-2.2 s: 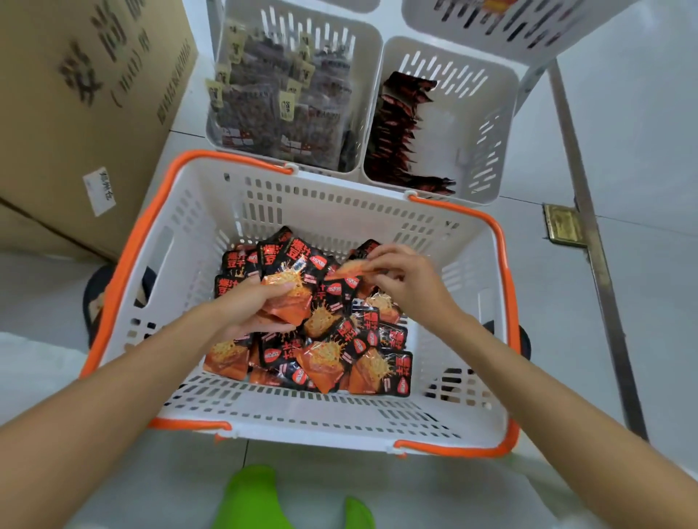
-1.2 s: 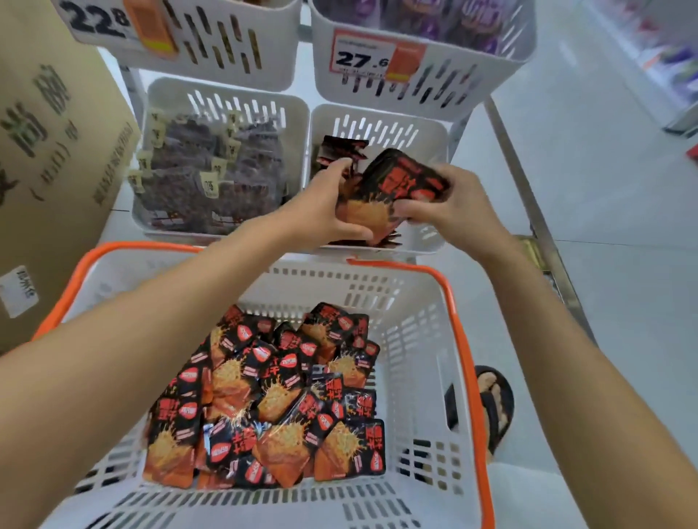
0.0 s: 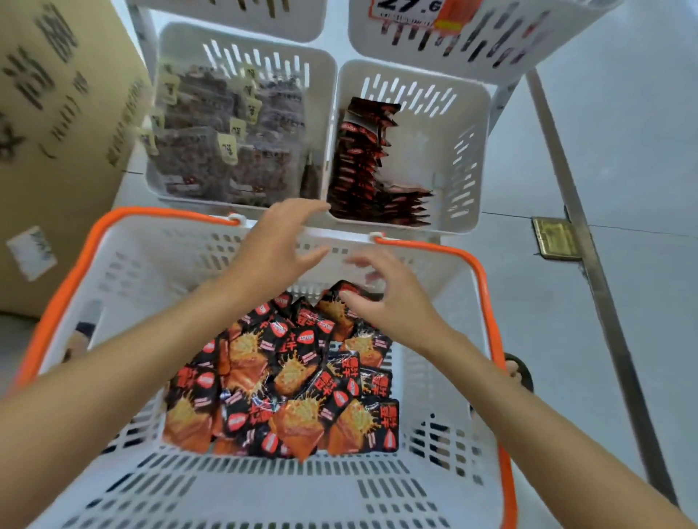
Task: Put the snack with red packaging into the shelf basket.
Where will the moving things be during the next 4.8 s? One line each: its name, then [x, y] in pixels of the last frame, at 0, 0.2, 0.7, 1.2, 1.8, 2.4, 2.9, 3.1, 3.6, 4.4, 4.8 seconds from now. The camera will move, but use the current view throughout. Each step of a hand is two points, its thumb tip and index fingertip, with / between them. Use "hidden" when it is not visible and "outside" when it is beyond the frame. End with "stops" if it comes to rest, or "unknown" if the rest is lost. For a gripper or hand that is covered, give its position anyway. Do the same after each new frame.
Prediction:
bunch of red and black snack packets: hidden hidden [313, 350] [231, 329] [275, 337] [241, 344] [278, 335] [275, 300] [308, 291] [404, 184] [441, 149]
left hand: [328, 248]/[328, 203] [263, 303]/[265, 268] [328, 387]/[324, 317] [244, 351]/[245, 340] [279, 338]/[286, 373] [247, 360]/[246, 349] [293, 361]/[276, 318] [287, 326]/[289, 319] [338, 349]/[332, 284] [385, 223]/[397, 169] [377, 205]/[365, 120]
right hand: [341, 294]/[341, 259] [319, 394]/[341, 339] [332, 353]/[329, 348] [337, 378]/[365, 328] [297, 329]/[299, 324] [353, 418]/[363, 407] [274, 337]/[278, 302] [285, 291]/[363, 226] [251, 300]/[298, 221] [409, 209]/[405, 182] [455, 157]/[457, 134]

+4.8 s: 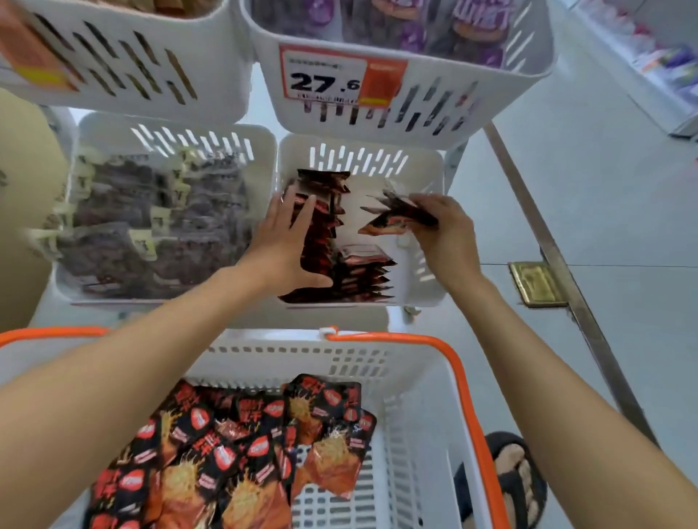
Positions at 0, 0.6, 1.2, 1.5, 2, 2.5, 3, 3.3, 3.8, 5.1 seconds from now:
bunch of red and black snack packets: [397, 215] [355, 246] [349, 257] [349, 257] [349, 257] [349, 257] [349, 257] hidden hidden hidden
bunch of red and black snack packets: hidden hidden [307, 412] [316, 400] [206, 437] [174, 449] [260, 402] [318, 320] [388, 209] [326, 238]
left hand: [332, 282]/[309, 192] [334, 290]/[304, 202] [201, 395]/[194, 344] [169, 460]/[168, 404] [219, 464]/[215, 453] [178, 452]/[187, 449] [281, 449]/[256, 383] [319, 378]/[316, 318] [330, 265]/[283, 185] [149, 489]/[145, 424]
right hand: [412, 224]/[411, 199] [340, 264]/[359, 224] [316, 423]/[338, 398] [318, 408]/[359, 390] [303, 403]/[311, 375] [312, 431]/[313, 434] [210, 416]/[258, 322] [317, 376]/[307, 301] [385, 222]/[388, 204] [243, 473]/[269, 443]

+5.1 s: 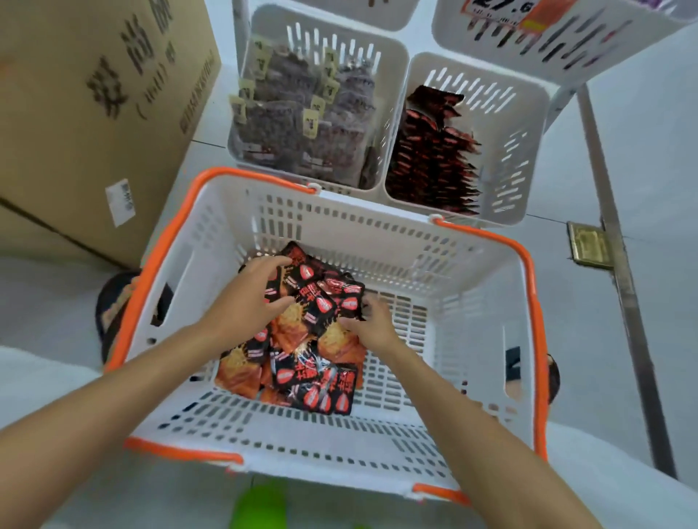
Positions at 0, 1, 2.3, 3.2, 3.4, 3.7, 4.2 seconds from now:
bunch of red and black snack packets: [336, 327] [500, 142] [471, 123] hidden hidden hidden hidden
bunch of red and black snack packets: hidden hidden [315, 300] [331, 301] [333, 294] [333, 293] [325, 299]
left hand: [295, 298]/[292, 258] [451, 171]/[448, 110] [368, 231]/[372, 190] [320, 295]/[280, 231] [305, 281]/[312, 282] [315, 319]/[327, 288] [322, 281]/[318, 293]
right hand: [336, 321]/[352, 309] [512, 154]/[510, 136] [383, 248]/[391, 220] [346, 287]/[346, 277] [358, 282]/[357, 265] [346, 278]/[349, 267] [327, 283]/[330, 285]

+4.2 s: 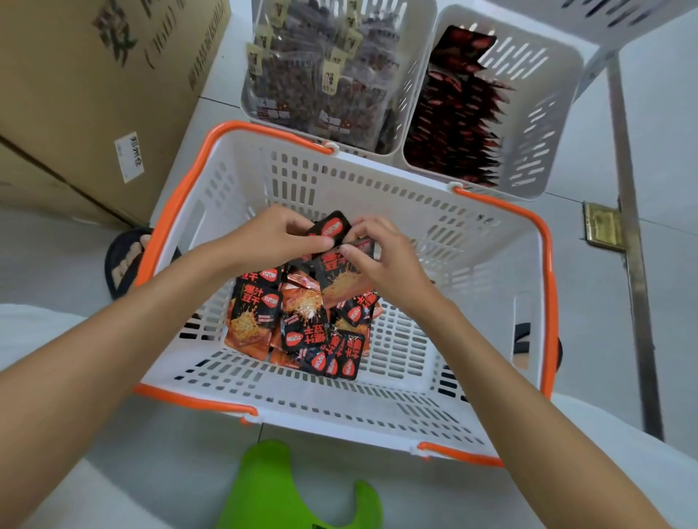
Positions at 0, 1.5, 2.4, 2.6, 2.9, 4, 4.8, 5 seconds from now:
bunch of red and black snack packets: [340, 262] [380, 243] [417, 195] [460, 192] [547, 143] [520, 178] [511, 167] [503, 166]
left hand: [338, 244]/[333, 256] [400, 278]/[403, 251] [423, 262]/[428, 230] [430, 255]/[440, 226] [481, 184]/[506, 157] [463, 185]/[473, 132] stops
right hand: [341, 248]/[344, 249] [367, 243]/[420, 176] [390, 215]/[439, 132] [441, 228]/[489, 112] [525, 169]/[579, 86] [514, 193]/[521, 170] [500, 190]/[503, 153] [499, 181]/[497, 153]

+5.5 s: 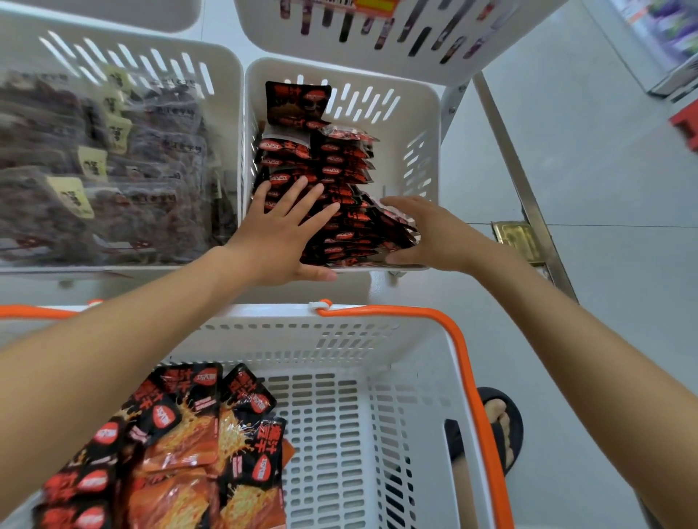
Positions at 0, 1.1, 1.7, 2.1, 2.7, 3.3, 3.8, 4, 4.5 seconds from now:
bunch of red and black snack packets: hidden [165, 485] outside [78, 473] [119, 477] [102, 518] [75, 463] [205, 438] [305, 375]
left hand: [336, 274]/[335, 199] [94, 517]/[92, 448] outside/[189, 498] [103, 495]/[110, 451] [107, 518]/[112, 464] [135, 482]/[127, 463] [86, 433]/[101, 407] [167, 409]/[180, 382] [301, 399]/[308, 329]
right hand: [388, 254]/[380, 206] [245, 477]/[254, 430] [194, 464]/[162, 428] [239, 459]/[256, 405] [200, 434]/[201, 418] [180, 424]/[220, 372] [277, 397]/[270, 374] [265, 402]/[259, 388] [312, 388]/[309, 309]

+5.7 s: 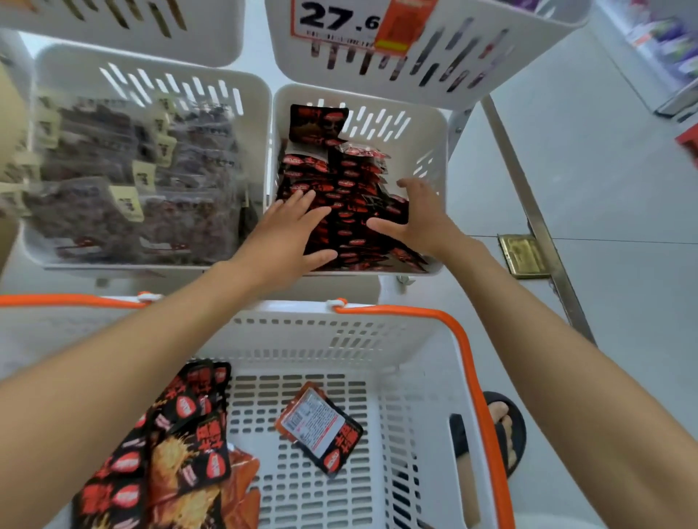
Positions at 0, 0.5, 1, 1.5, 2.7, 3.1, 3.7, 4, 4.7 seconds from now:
bunch of red and black snack packets: [390, 209] [388, 240] hidden hidden hidden hidden hidden hidden hidden
red and black snack packet: [318, 426] [299, 448] outside outside outside outside hidden hidden hidden
bunch of red and black snack packets: [189, 458] [189, 458] [185, 474] [186, 454] [181, 425] [163, 414] [291, 353] [387, 227] [394, 194]
left hand: [337, 251]/[330, 202] [193, 392]/[201, 352] [183, 477]/[196, 457] [111, 495]/[119, 444] [152, 480]/[159, 447] [138, 451]/[148, 432] [293, 418]/[302, 395] [348, 282]/[322, 192] [343, 243]/[323, 175]
right hand: [370, 222]/[398, 187] [302, 446]/[306, 404] [193, 427]/[187, 456] [191, 491]/[202, 463] [223, 448]/[233, 396] [267, 491]/[264, 454] [278, 415]/[281, 259] [398, 247]/[397, 230] [363, 201]/[394, 177]

